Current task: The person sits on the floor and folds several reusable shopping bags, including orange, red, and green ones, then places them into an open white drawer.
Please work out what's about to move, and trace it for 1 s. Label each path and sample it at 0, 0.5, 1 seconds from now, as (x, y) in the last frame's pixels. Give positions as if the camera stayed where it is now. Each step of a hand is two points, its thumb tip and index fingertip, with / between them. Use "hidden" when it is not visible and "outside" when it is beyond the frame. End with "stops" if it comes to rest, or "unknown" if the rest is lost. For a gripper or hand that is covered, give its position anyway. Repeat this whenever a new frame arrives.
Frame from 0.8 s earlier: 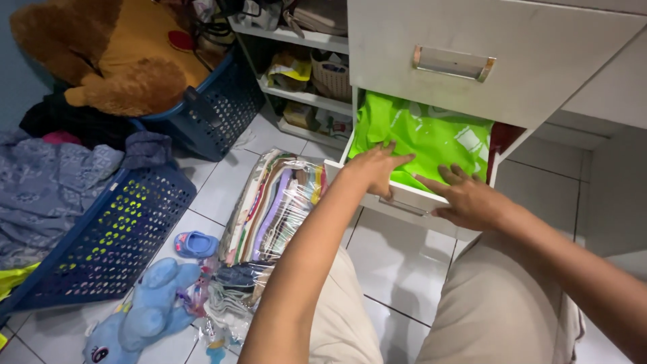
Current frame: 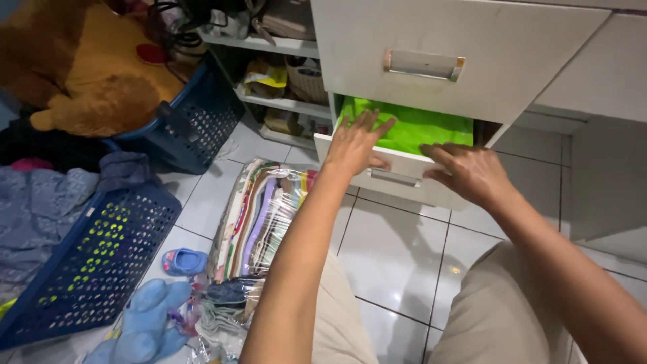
left hand: (385, 168)/(397, 120) (388, 178)/(403, 137) (396, 180)/(395, 136)
right hand: (425, 174)/(420, 150) (433, 179)/(411, 164) (437, 190)/(425, 171)

